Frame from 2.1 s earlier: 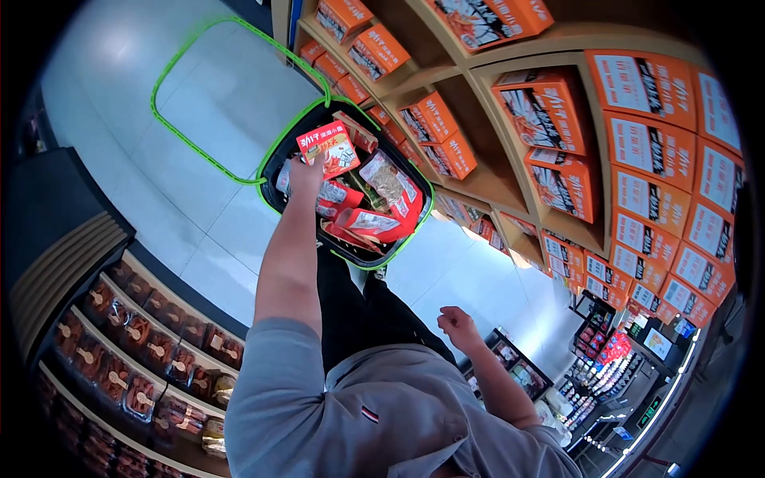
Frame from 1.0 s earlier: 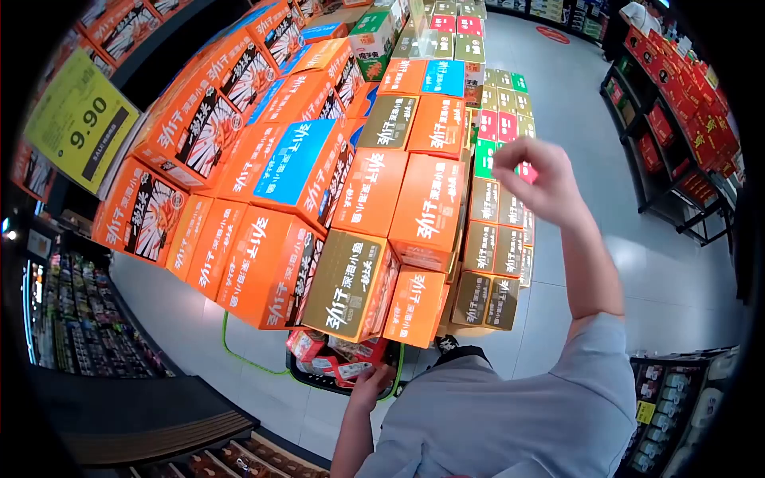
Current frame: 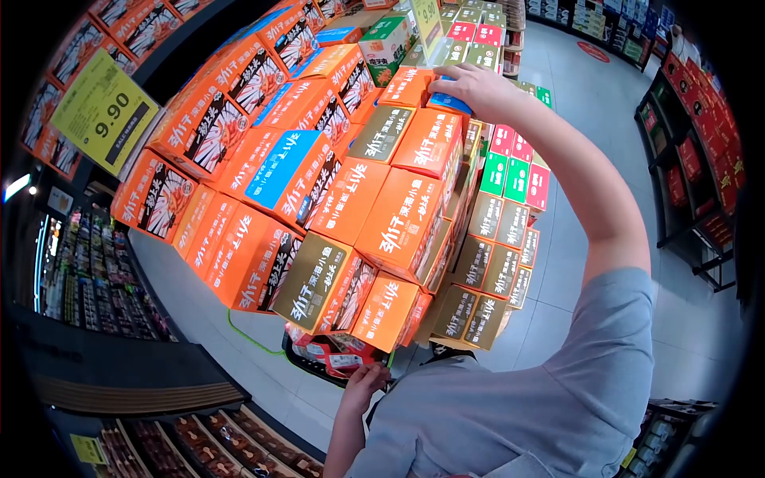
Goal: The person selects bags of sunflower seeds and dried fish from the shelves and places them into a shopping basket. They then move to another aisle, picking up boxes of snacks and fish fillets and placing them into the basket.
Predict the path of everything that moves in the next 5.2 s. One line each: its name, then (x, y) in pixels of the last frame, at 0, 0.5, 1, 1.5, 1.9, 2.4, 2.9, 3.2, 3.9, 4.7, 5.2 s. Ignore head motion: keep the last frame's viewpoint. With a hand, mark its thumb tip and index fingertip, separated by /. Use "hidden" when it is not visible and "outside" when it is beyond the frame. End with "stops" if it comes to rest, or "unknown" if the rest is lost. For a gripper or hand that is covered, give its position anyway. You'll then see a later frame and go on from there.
small orange fish snack box with blue top: (451, 100) (483, 97) (473, 416) (299, 386) (286, 365) (289, 350) stops
green and white konjac snack box: (387, 44) (387, 44) (387, 44) (387, 44) (387, 44) (387, 44) (387, 44) (387, 44) (387, 44) (385, 64) (382, 29)
left hand: (376, 367)/(380, 366) (384, 368)/(390, 365) (353, 417)/(366, 389) (284, 395)/(292, 375) (284, 373)/(287, 373) (291, 356)/(293, 357) (296, 357)/(302, 365) (295, 356)/(292, 359) (310, 390)/(312, 391) (346, 410)/(347, 410) (336, 403)/(339, 409)
right hand: (467, 104)/(430, 85) (507, 76)/(476, 52) (491, 430)/(505, 362) (292, 380)/(311, 367) (354, 401)/(367, 390) (364, 408)/(375, 400) (374, 411)/(387, 403) (383, 421)/(396, 414) (296, 424)/(299, 411) (377, 44)/(358, 39) (377, 7)/outside

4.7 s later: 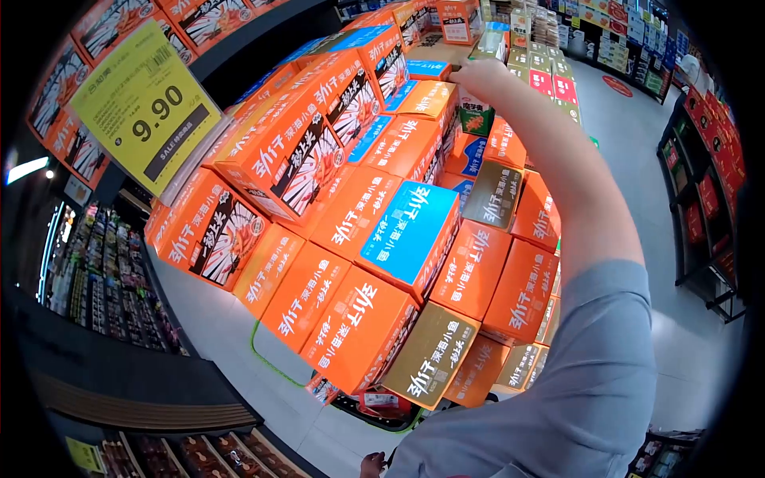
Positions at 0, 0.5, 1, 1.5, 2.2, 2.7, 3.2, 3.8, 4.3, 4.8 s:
green and white konjac snack box: (475, 110) (482, 73) (441, 26) (178, 185) (354, 464) (354, 415) (356, 376) (360, 371) stops
left hand: (383, 451)/(383, 450) (378, 445)/(379, 450) (368, 437)/(367, 436) (328, 440)/(330, 436) (340, 463)/(348, 445) (346, 421)/(348, 419) (347, 381)/(348, 380) (349, 371)/(346, 376) (359, 392)/(360, 393) (387, 415)/(390, 411)
right hand: (474, 89)/(453, 78) (486, 50)/(469, 36) (490, 22)/outside unknown

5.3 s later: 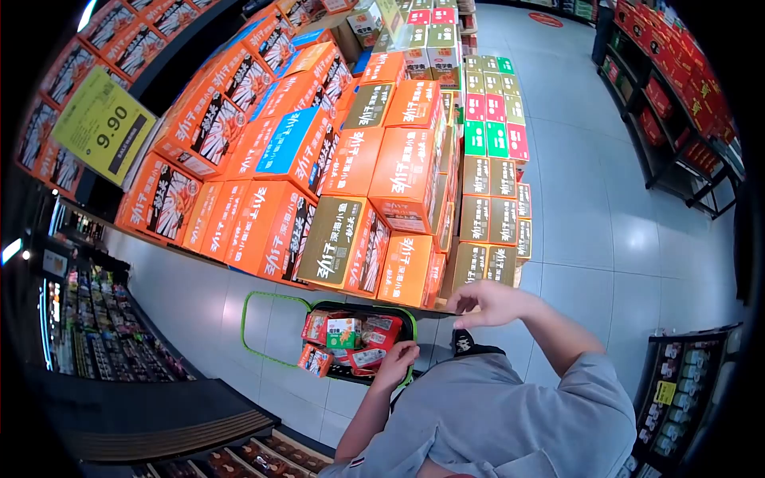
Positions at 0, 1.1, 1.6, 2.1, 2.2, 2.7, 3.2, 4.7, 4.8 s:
large orange fish snack box with blue top: (295, 145) (284, 164) (279, 130) (376, 362) (334, 385) (332, 384) (370, 369) (369, 343) (368, 342)
left hand: (416, 349)/(416, 344) (380, 392)/(382, 387) (390, 391)/(391, 386) (361, 402)/(363, 381) (334, 416)/(340, 383) (319, 395)/(329, 385) (358, 377)/(365, 375) (346, 348)/(336, 340) (348, 349)/(338, 341)
right hand: (458, 328)/(453, 313) (300, 176)/(242, 175) (292, 129)/(233, 98) (385, 385)/(313, 345) (324, 411)/(318, 359) (322, 384)/(343, 365) (365, 370)/(390, 362) (370, 339)/(377, 334) (368, 337)/(376, 333)

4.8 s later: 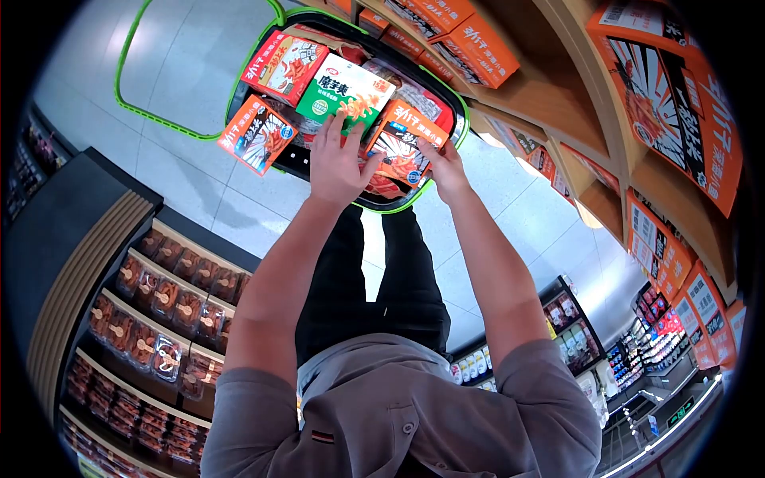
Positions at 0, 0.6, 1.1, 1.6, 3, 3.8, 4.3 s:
large orange fish snack box with blue top: (406, 142) (413, 136) (427, 107) (429, 102) (427, 119) stops
left hand: (379, 153)/(360, 123) (390, 157)/(377, 131) (423, 151)/(408, 116) (426, 147)/(413, 108) (577, 306)/(573, 285) (629, 329)/(626, 307) (679, 404)/(701, 381)
right hand: (421, 139)/(427, 132) (425, 141)/(430, 139) (442, 117)/(441, 122) (453, 120)/(450, 126) (699, 353)/(702, 339) (695, 314)/(696, 299) unknown

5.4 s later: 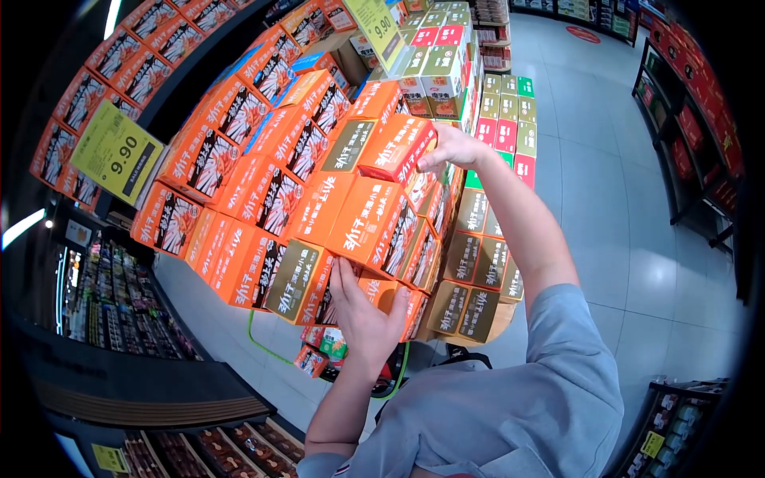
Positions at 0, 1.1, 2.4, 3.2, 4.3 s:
gold and white snack box: (442, 71) (439, 65) (313, 405) (331, 373) (336, 371)
left hand: (398, 291)/(343, 261) (383, 275)/(350, 248) (300, 401)/(318, 399) (322, 379)/(327, 375) (345, 396)/(350, 401)
right hand: (421, 168)/(406, 137) (423, 86)/(428, 68) (308, 428)/(299, 423) (367, 425)/(367, 415) (403, 437)/(413, 429)

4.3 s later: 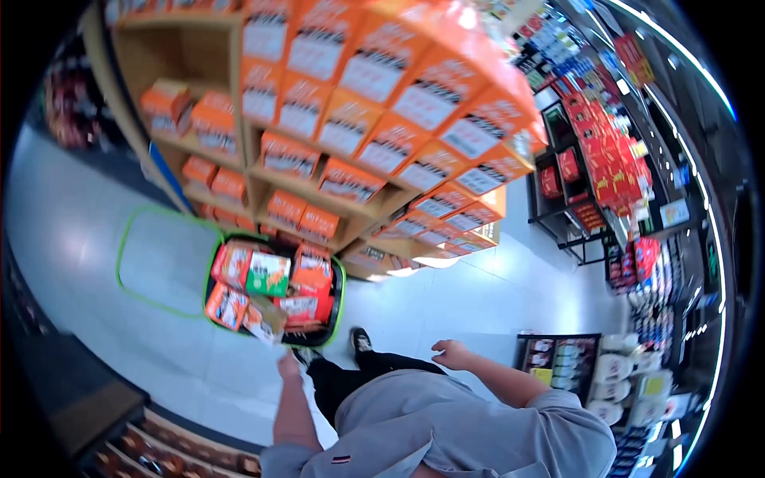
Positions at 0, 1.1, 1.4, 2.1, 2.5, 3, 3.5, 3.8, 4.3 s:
red-orange fish snack box: hidden (541, 94) (539, 96) (584, 203) (484, 295) (336, 318) (332, 311) (322, 299) (312, 305)
large orange fish snack box: (509, 122) (509, 122) (509, 122) (552, 151) (456, 260) (301, 377) (314, 376) stops
left hand: (293, 347)/(297, 355) (500, 278)/(491, 272) (569, 173)/(576, 144) (577, 163)/(589, 137) (503, 301)/(486, 246) (297, 386)/(273, 380) (311, 385)/(291, 381) stops
right hand: (433, 357)/(433, 349) (529, 106)/(524, 71) (526, 105)/(525, 75) (603, 224)/(599, 202) (501, 311)/(493, 277) (346, 326)/(345, 301) (346, 314)/(331, 295) (338, 307)/(330, 283) (324, 313)/(324, 288)

